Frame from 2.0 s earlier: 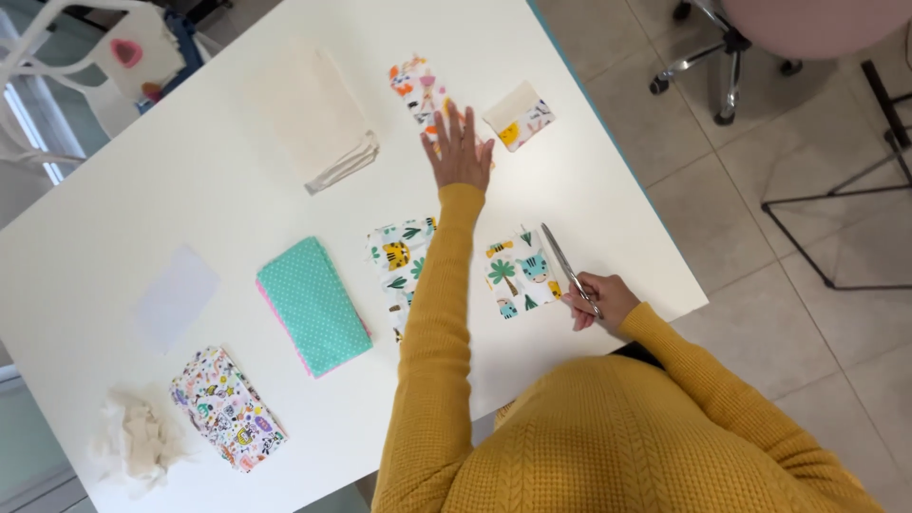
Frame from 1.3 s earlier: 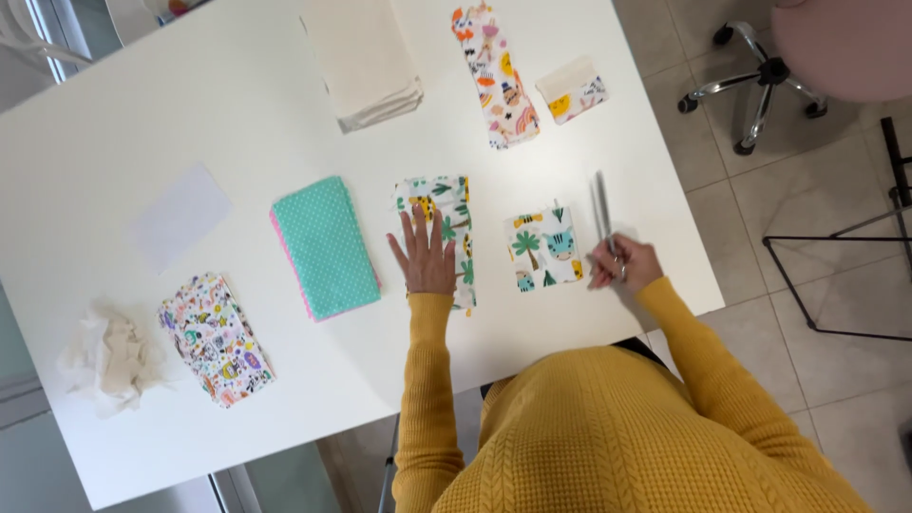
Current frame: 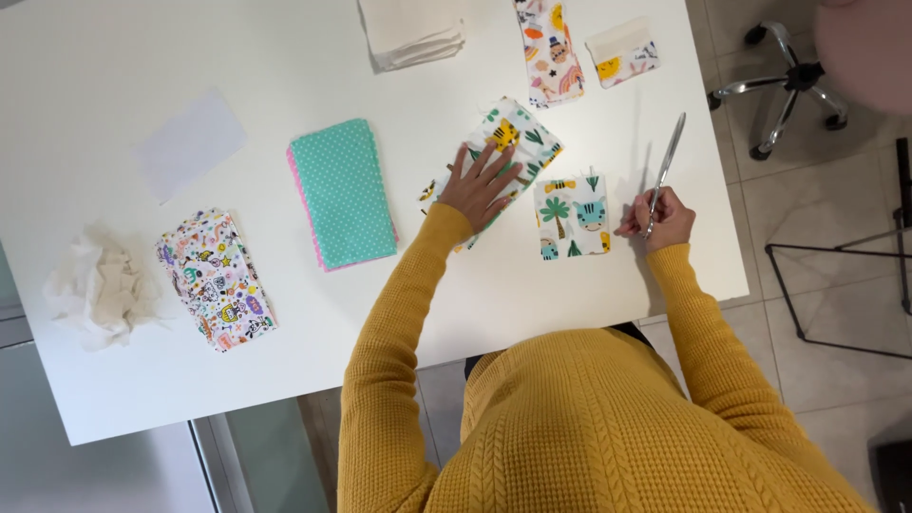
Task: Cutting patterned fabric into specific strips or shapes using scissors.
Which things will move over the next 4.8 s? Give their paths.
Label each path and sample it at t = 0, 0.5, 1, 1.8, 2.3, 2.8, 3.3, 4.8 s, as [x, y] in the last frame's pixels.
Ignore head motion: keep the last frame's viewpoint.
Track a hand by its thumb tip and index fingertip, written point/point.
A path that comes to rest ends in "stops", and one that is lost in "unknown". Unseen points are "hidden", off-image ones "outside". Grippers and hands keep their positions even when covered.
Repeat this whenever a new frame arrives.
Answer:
metal scissors: [661, 178] [658, 177] [660, 172] [664, 172] [646, 181] [670, 175] [652, 210] [613, 184]
jungle print fabric piece: [573, 217] [576, 219] [578, 230] [581, 228] [590, 228] [596, 201] [569, 225] [566, 235]
left hand: [507, 201]/[518, 164] [551, 213]/[542, 192] [560, 223]/[538, 191] [552, 216]/[544, 201] [575, 213]/[575, 205] [524, 218]/[547, 206] [510, 255]/[510, 253] [492, 246]/[535, 217]
right hand: [638, 194]/[639, 205] [635, 193]/[637, 205] [637, 189]/[639, 201] [641, 190]/[642, 201] [620, 211]/[628, 186] [648, 203]/[653, 189] [636, 236]/[644, 229] [606, 218]/[628, 198]

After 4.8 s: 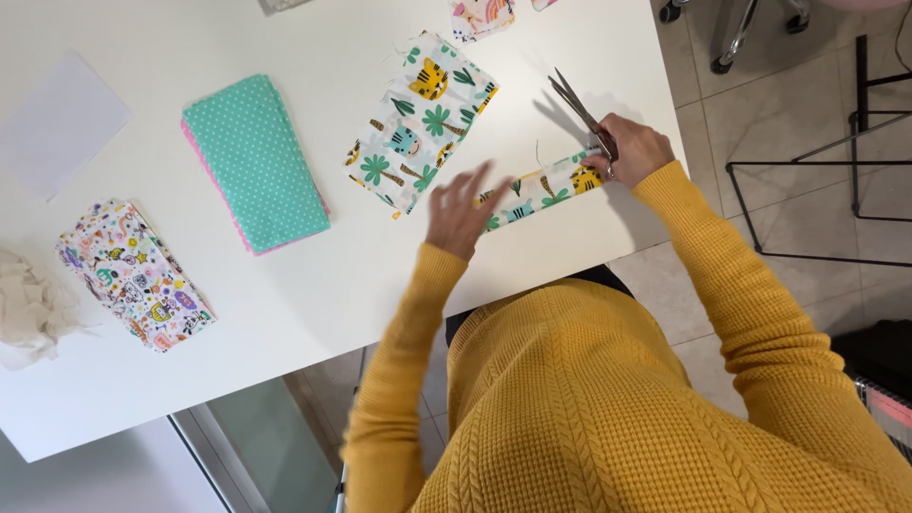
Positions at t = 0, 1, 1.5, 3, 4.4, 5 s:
metal scissors: [590, 125] [616, 285] [621, 288] [611, 280] [616, 261] [615, 257]
jungle print fabric piece: [542, 190] [582, 180] [592, 178] [584, 188] [594, 205] [605, 206]
left hand: [463, 211]/[506, 176] [568, 251]/[584, 145] [594, 248]/[586, 142] [585, 258]/[575, 157] [596, 277]/[589, 175] [608, 203]/[602, 161]
right hand: [584, 166]/[607, 140] [609, 320]/[605, 317] [628, 311]/[606, 315] [630, 305]/[596, 307] [633, 279]/[600, 288] [631, 281]/[601, 290]

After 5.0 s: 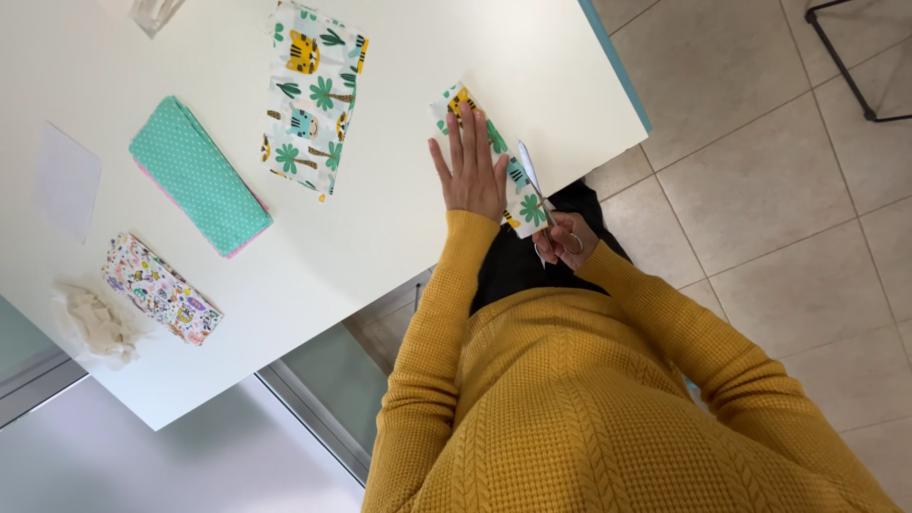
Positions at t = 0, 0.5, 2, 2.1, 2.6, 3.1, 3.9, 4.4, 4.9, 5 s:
metal scissors: [543, 205] [541, 205] [528, 193] [526, 190] [526, 181] [522, 165] [524, 128] [567, 145] [505, 167] [504, 168]
jungle print fabric piece: [499, 160] [500, 159] [499, 154] [501, 152] [499, 153] [499, 155] [496, 150] [474, 28] [503, 29] [503, 29]
left hand: [505, 154]/[475, 113] [505, 159]/[478, 119] [498, 162]/[476, 113] [498, 161]/[477, 113] [499, 163]/[475, 113] [501, 164]/[476, 114] [493, 154]/[465, 105] [461, 13]/outside [349, 85]/[326, 71] [347, 83]/[326, 70]
right hand: [557, 230]/[543, 241] [556, 230]/[540, 241] [539, 216]/[526, 230] [535, 209]/[524, 228] [526, 206]/[525, 222] [516, 189]/[521, 205] [516, 160]/[522, 177] [551, 179]/[557, 189] [487, 198]/[493, 204] [485, 200]/[491, 207]

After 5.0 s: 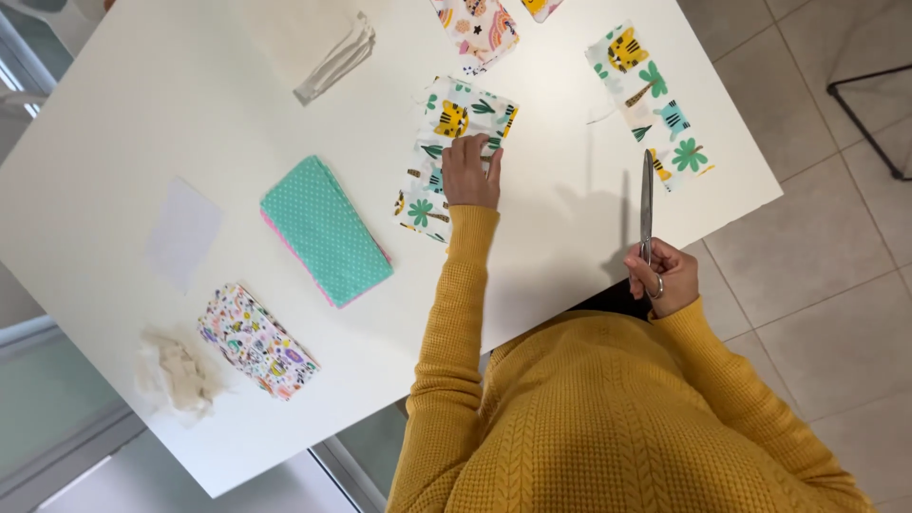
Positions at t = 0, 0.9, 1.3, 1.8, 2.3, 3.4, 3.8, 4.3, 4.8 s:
metal scissors: [646, 228] [530, 177] [531, 176] [529, 180] [570, 165] [677, 180] [672, 199] [636, 282] [632, 287]
jungle print fabric piece: [455, 157] [442, 167] [448, 170] [455, 171] [446, 171] [592, 205] [584, 207] [573, 227] [571, 230]
left hand: [499, 151]/[485, 139] [485, 138]/[476, 137] [478, 140]/[474, 140] [481, 137]/[479, 137] [420, 185]/[424, 178] [551, 171]/[551, 140] [550, 173]/[555, 159] [525, 211]/[538, 208] [523, 212]/[537, 209]
right hand: [626, 257]/[629, 263] [520, 197]/[535, 213] [520, 197]/[537, 213] [515, 199]/[535, 213] [546, 206]/[558, 197] [671, 203]/[687, 191] [673, 220]/[680, 206] [656, 277]/[652, 267] [660, 280]/[656, 267]

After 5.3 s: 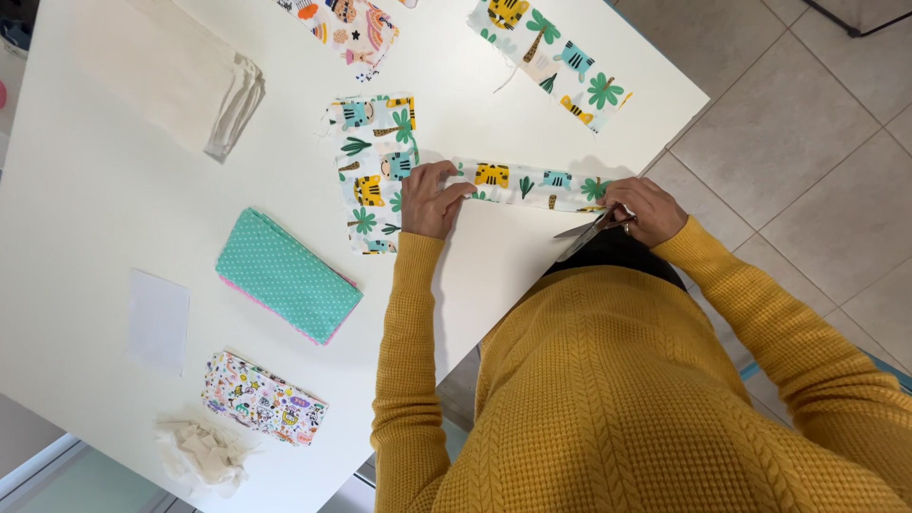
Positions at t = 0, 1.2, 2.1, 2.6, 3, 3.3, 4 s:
metal scissors: [593, 228] [637, 204] [674, 213] [674, 222] [646, 203] stops
jungle print fabric piece: [529, 188] [528, 169] [538, 148] [542, 147] [542, 142] [545, 144] [549, 150]
left hand: [461, 196]/[470, 191] [567, 192]/[484, 141] [583, 185]/[500, 109] [587, 183]/[507, 104] [587, 183]/[508, 106] [591, 183]/[509, 107] [592, 187]/[517, 107]
right hand: [619, 210]/[607, 201] [630, 238]/[629, 221] [691, 241]/[683, 244] [703, 247]/[679, 256] [676, 224]/[645, 240] stops

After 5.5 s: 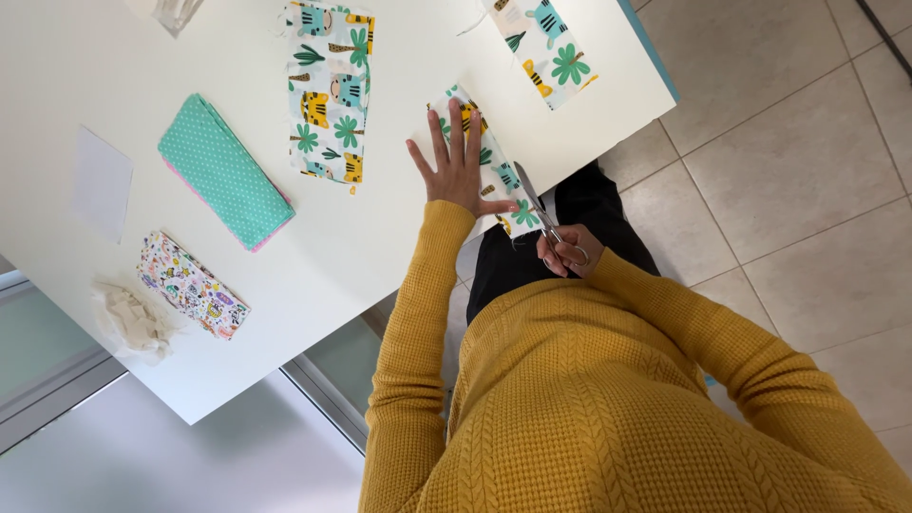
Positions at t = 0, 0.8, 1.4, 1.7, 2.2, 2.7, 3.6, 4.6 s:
metal scissors: [546, 221] [541, 218] [539, 213] [536, 209] [532, 203] [527, 190] [499, 155] [484, 60]
jungle print fabric piece: [487, 161] [491, 173] [500, 180] [501, 178] [500, 175] [496, 169] [477, 160] [432, 52]
left hand: [523, 214]/[469, 116] [529, 216]/[476, 134] [501, 183]/[478, 144] [505, 190]/[484, 150] [505, 191]/[483, 151] [506, 192]/[483, 151] [487, 186]/[462, 143] [396, 3]/outside
right hand: [557, 246]/[545, 257] [544, 246]/[546, 255] [551, 239]/[539, 251] [549, 233]/[530, 244] [545, 231]/[533, 242] [533, 218]/[530, 230] [498, 185]/[504, 199] [456, 114]/[486, 92]

